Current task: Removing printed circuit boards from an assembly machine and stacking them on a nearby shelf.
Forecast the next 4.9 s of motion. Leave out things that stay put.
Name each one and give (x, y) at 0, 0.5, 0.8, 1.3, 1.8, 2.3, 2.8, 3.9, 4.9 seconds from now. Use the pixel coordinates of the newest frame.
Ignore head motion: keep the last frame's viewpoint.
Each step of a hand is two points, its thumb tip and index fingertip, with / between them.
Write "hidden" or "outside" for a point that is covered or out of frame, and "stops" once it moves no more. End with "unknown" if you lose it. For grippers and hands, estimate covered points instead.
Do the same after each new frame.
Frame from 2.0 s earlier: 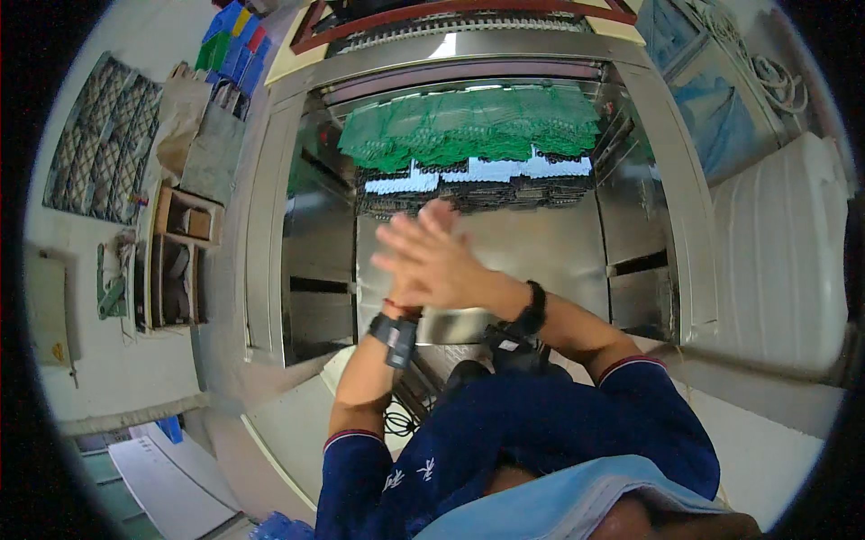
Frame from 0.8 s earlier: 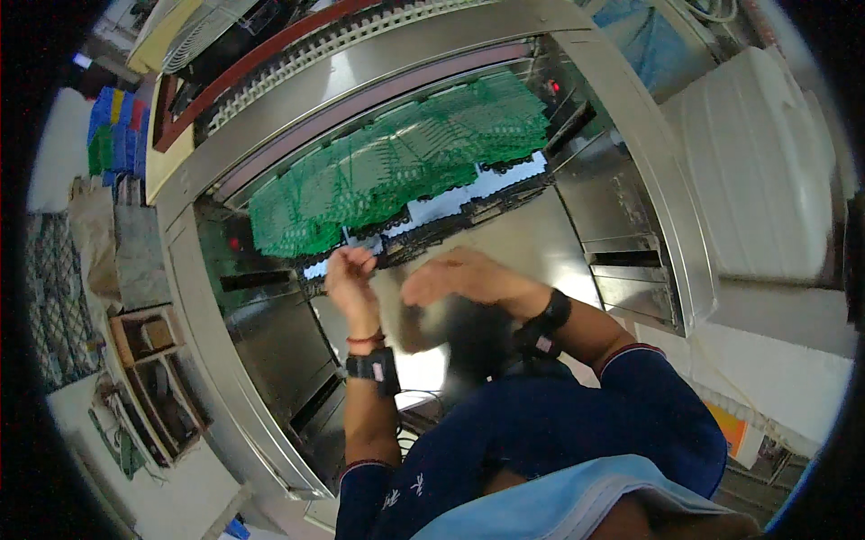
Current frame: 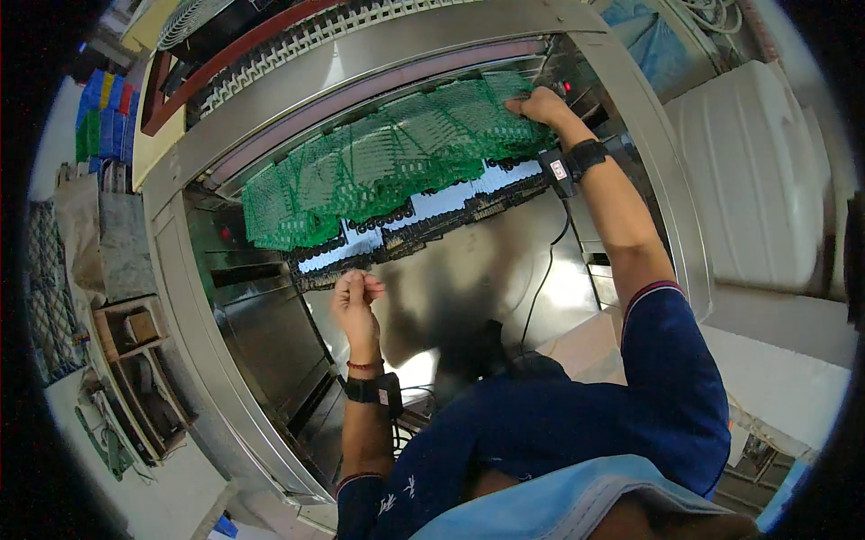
stack of light green striped circuit boards: hidden hidden hidden hidden hidden hidden (364, 247) (372, 285) (373, 296)
bunch of light green striped circuit boards: hidden hidden hidden hidden hidden hidden hidden (506, 109) (479, 119)
left hand: (353, 276)/(362, 275) (447, 208)/(440, 188) (478, 171)/(478, 131) (475, 179)/(480, 137) (463, 185)/(472, 148) (475, 186)/(466, 147) (358, 258)/(359, 240) (367, 294)/(368, 278) (369, 303)/(368, 288)
right hand: (503, 107)/(530, 106) (516, 107)/(526, 114) (513, 110)/(516, 114) (513, 130)/(551, 126) (524, 137)/(558, 118) (528, 136)/(554, 113) (519, 125)/(547, 123) (487, 132)/(512, 120) (465, 137)/(489, 122)

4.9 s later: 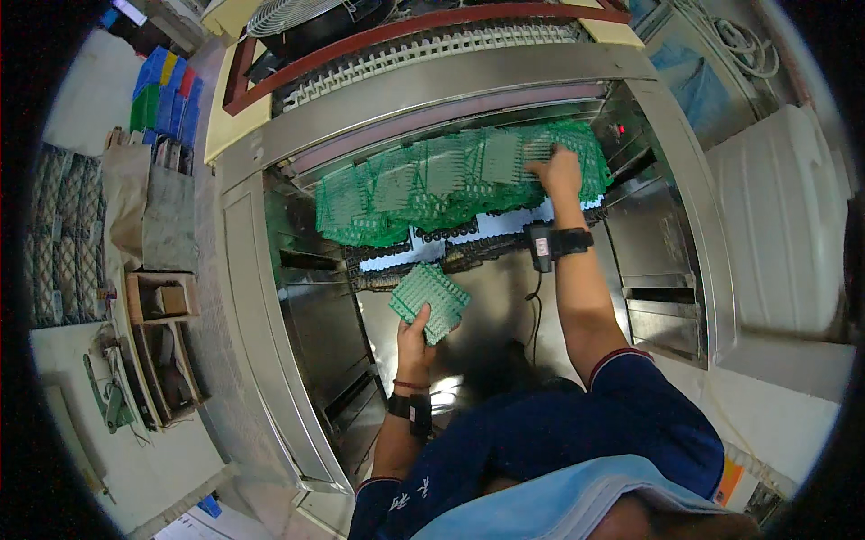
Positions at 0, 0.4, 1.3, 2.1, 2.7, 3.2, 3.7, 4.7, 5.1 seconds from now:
stack of light green striped circuit boards: (430, 301) (430, 302) (433, 299) (449, 283) (437, 305) (450, 300) (452, 303) (466, 314) (476, 318)
bunch of light green striped circuit boards: (543, 151) (543, 143) (476, 151) (498, 234) hidden hidden hidden hidden hidden
green patterned circuit board: hidden hidden hidden hidden hidden (497, 296) (581, 158) stops
left hand: (425, 306)/(425, 293) (425, 309)/(425, 297) (429, 305)/(431, 291) (445, 282)/(455, 271) (437, 298)/(438, 286) (437, 301)/(442, 287) (439, 306)/(440, 290) (463, 322)/(444, 297) (471, 327)/(466, 314)
right hand: (530, 166)/(552, 155) (543, 144)/(556, 146) (465, 169)/(488, 151) (510, 241)/(507, 226) (478, 310)/(473, 293) (514, 286)/(513, 282) (604, 188)/(601, 189) (485, 310)/(473, 298) (483, 321)/(472, 304)

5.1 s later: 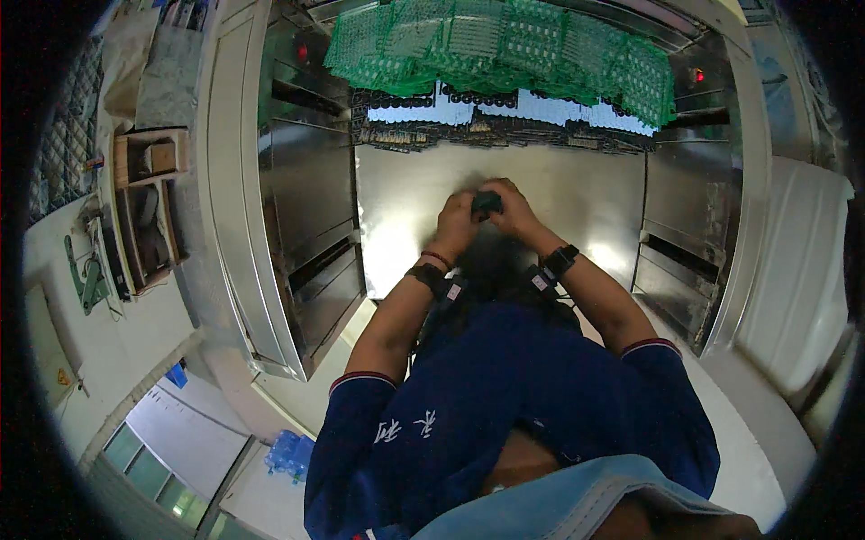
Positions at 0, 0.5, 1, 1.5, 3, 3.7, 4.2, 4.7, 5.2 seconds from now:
stack of light green striped circuit boards: (485, 204) (480, 204) (411, 211) stops
stack of light green striped circuit boards: hidden hidden (595, 45) (602, 50) (518, 37) (514, 38) (508, 39) (506, 36) (458, 148)
bunch of light green striped circuit boards: hidden hidden hidden hidden (364, 31) (450, 34) (448, 31) (439, 38) hidden
left hand: (476, 213)/(474, 197) (468, 208)/(471, 191) (404, 215)/(395, 205) (390, 151)/(365, 135) (356, 32)/(343, 27) (447, 33)/(394, 21) (445, 35)/(410, 24) (437, 35)/(410, 26) (457, 142)/(455, 136)
right hand: (490, 210)/(484, 188) (488, 209)/(479, 181) (572, 90)/(585, 54) (611, 92)/(605, 68) (513, 41)/(523, 43) (515, 44)/(530, 47) (505, 41)/(524, 40) (511, 42)/(519, 39) (471, 155)/(478, 130)

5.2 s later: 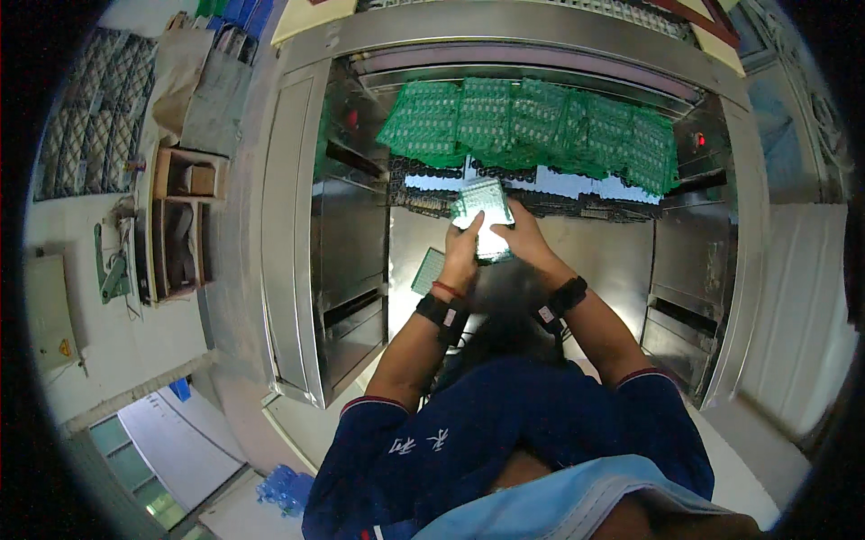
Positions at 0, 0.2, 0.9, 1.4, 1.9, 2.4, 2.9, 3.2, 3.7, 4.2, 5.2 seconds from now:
stack of light green striped circuit boards: (430, 271) (430, 271) (430, 271) (438, 270) (457, 262) (468, 259) (470, 258) (464, 257) (469, 281) (479, 266) (265, 204)
stack of light green striped circuit boards: (485, 216) (499, 228) (496, 250) (436, 269) hidden hidden hidden hidden hidden hidden hidden
left hand: (485, 211)/(483, 205) (495, 230)/(488, 216) (486, 262)/(474, 241) (442, 285)/(410, 256) (466, 281)/(438, 248) (476, 280)/(450, 252) (484, 280)/(453, 240) (467, 270)/(445, 246) (470, 287)/(453, 261) (473, 282)/(468, 262) (244, 216)/(239, 198)
right hand: (496, 223)/(504, 200) (503, 243)/(501, 224) (504, 266)/(505, 247) (512, 272)/(510, 258) (485, 289)/(487, 282) (472, 278)/(477, 279) (481, 269)/(487, 255) (479, 264)/(481, 241) (487, 284)/(482, 270) (492, 280)/(485, 264) (605, 241)/(601, 234)

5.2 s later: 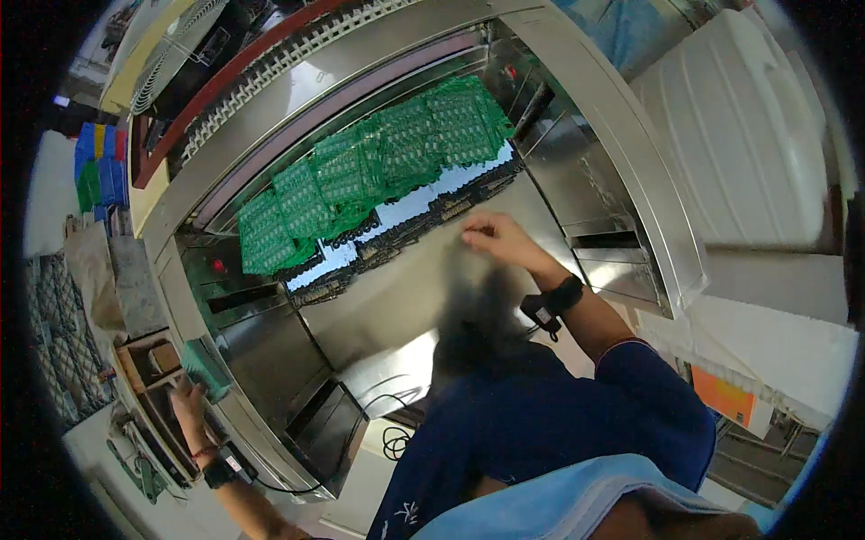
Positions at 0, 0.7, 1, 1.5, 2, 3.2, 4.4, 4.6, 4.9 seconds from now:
stack of dark green perforated circuit boards: hidden (484, 122) (486, 126) (474, 116) (475, 116) (515, 128) (402, 153) (401, 151) (394, 157)
left hand: (196, 387)/(186, 375) (331, 339)/(314, 318) (355, 346)/(339, 327) (374, 340)/(361, 319) (404, 232)/(393, 190) (414, 200)/(413, 154) (375, 218)/(345, 169) stops
right hand: (467, 237)/(464, 231) (473, 153)/(503, 138) (481, 152)/(508, 140) (474, 121)/(488, 125) (463, 126)/(471, 121) (526, 137)/(530, 127) (406, 154)/(435, 140) (405, 153)/(433, 131) (405, 147)/(423, 128)

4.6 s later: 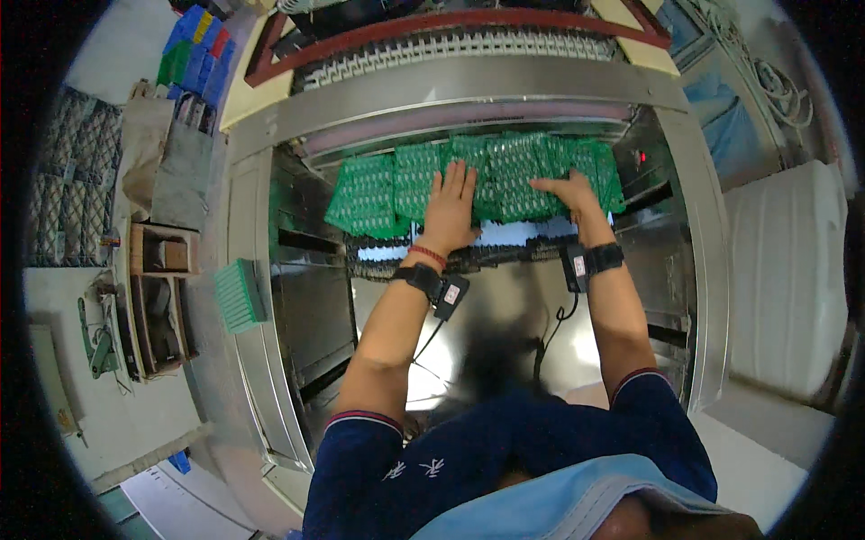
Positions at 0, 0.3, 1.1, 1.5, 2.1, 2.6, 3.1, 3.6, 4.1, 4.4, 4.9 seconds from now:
stack of dark green perforated circuit boards: (520, 178) (511, 180) (560, 278) (529, 299) (499, 308) (499, 322) (515, 312) stops
left hand: (472, 230)/(469, 169) (472, 232)/(467, 169) (463, 233)/(465, 169) (472, 288)/(463, 246) (500, 327)/(481, 283) (496, 334)/(481, 296) (516, 328)/(510, 313) (501, 324)/(484, 316) (473, 327)/(461, 325) stops
right hand: (529, 183)/(552, 173) (528, 178)/(544, 166) (574, 304)/(590, 272) (548, 315)/(550, 294) (502, 325)/(501, 296) (503, 326)/(508, 288) (527, 325)/(532, 308) (597, 206)/(594, 209) (584, 195)/(599, 199) (583, 194)/(592, 193) (594, 187)/(610, 188)

